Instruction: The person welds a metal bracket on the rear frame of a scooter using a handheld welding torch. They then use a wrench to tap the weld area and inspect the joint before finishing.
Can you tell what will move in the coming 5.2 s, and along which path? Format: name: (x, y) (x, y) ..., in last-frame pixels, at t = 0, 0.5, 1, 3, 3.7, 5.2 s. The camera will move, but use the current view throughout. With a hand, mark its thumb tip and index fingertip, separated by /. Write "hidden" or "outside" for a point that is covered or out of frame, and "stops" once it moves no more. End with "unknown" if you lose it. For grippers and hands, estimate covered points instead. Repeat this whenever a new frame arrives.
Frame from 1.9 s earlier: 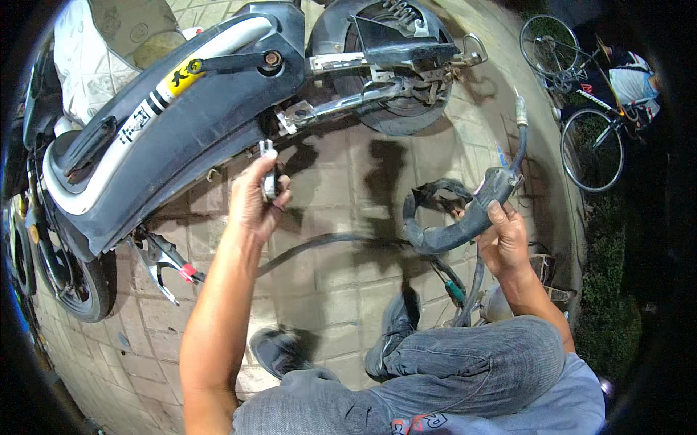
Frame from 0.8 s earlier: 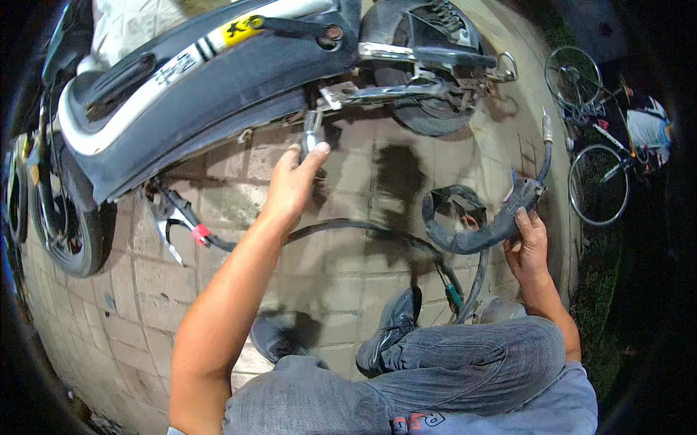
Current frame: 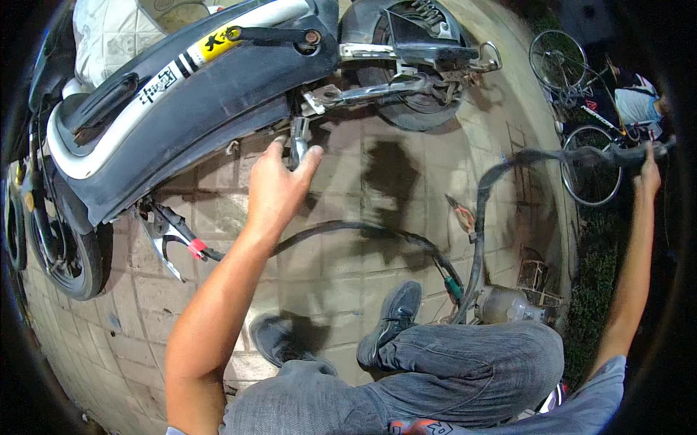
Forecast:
black welding torch: (637, 156) (464, 177) (415, 217) (385, 211) (380, 214) (331, 215)
silver locking pliers: (298, 141) (298, 141) (286, 154) (298, 141) stops
left hand: (319, 151)/(286, 148) (304, 148)/(299, 157) (295, 153)/(293, 166) (220, 404)/(183, 366) (226, 371)/(179, 337) (310, 215)/(314, 178)
right hand: (648, 140)/(642, 146) (458, 197)/(464, 173) (413, 239)/(420, 207) (384, 231)/(385, 209) (380, 232)/(383, 211) (314, 218)/(324, 212)

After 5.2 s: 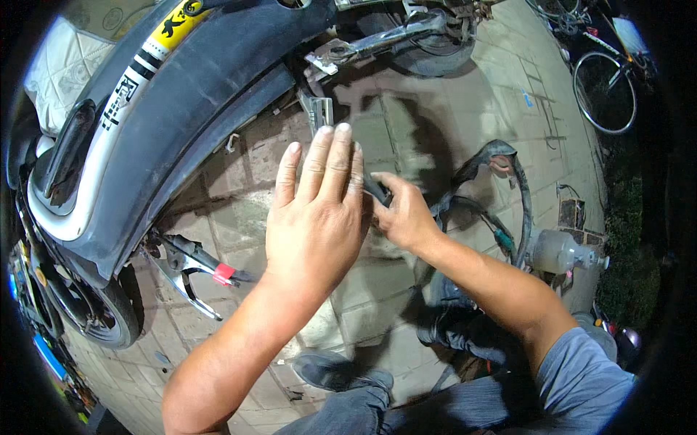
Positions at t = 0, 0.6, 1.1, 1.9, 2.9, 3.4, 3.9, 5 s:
black welding torch: (376, 189) (376, 167) (368, 158) (370, 157) (367, 162) (366, 162) (370, 169) (375, 169)
left hand: (357, 198)/(352, 151) (362, 205)/(362, 156) (362, 204)/(357, 168) (356, 196)/(355, 168) (361, 205)/(347, 163) (351, 189)/(348, 167) (356, 195)/(345, 165) (356, 199)/(351, 181)
right hand: (358, 197)/(366, 187) (363, 170)/(364, 169) (354, 163)/(364, 158) (353, 160)/(364, 151) (341, 166)/(360, 154) (341, 162)/(352, 154) (341, 169)/(360, 153) (343, 169)/(358, 156)

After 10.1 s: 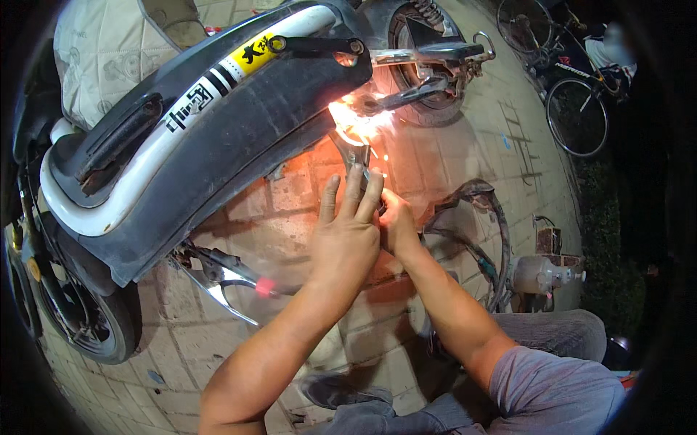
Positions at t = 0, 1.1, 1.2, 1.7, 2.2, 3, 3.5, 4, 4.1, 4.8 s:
right hand: (359, 205)/(365, 195) (357, 208)/(369, 200) (357, 211)/(369, 200) (358, 213)/(368, 196) (357, 204)/(365, 195) (359, 213)/(371, 196) (360, 209)/(369, 197) (360, 219)/(372, 196) (359, 217)/(371, 197) (359, 209)/(368, 201)

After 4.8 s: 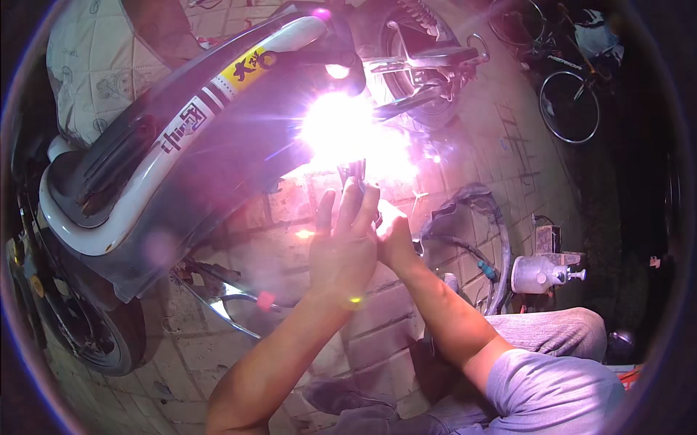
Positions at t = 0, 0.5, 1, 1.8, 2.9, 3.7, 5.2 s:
left hand: (363, 235)/(362, 222) (368, 240)/(363, 223) (361, 235)/(359, 224) (367, 237)/(363, 223) (366, 238)/(361, 227) (364, 235)/(365, 218) (337, 243)/(347, 215)
right hand: (355, 218)/(364, 209) (356, 227)/(366, 203) (353, 216)/(358, 206) (356, 220)/(368, 203) (354, 224)/(364, 204) (351, 215)/(361, 209) (361, 232)/(374, 229)

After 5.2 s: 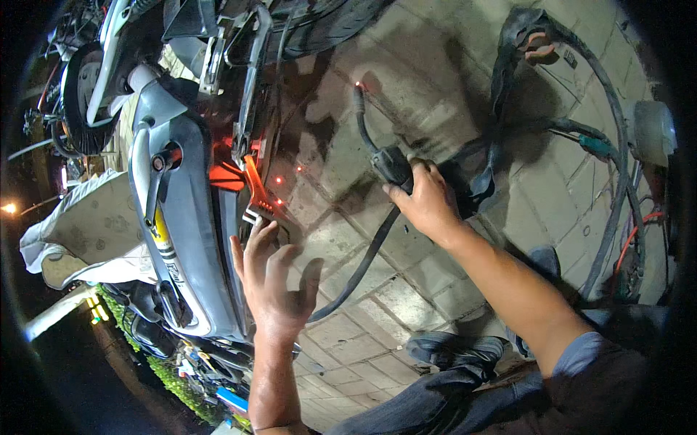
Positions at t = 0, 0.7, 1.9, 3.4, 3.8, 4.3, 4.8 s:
black welding torch: (393, 169) (403, 191) (387, 209) stops
dark welding glasses: hidden hidden hidden hidden hidden (412, 389) (447, 336)
left hand: (315, 264)/(296, 245) (309, 245)/(291, 223) outside unknown
right hand: (387, 189)/(410, 167) (406, 207)/(425, 179) (406, 284)/(415, 180) unknown

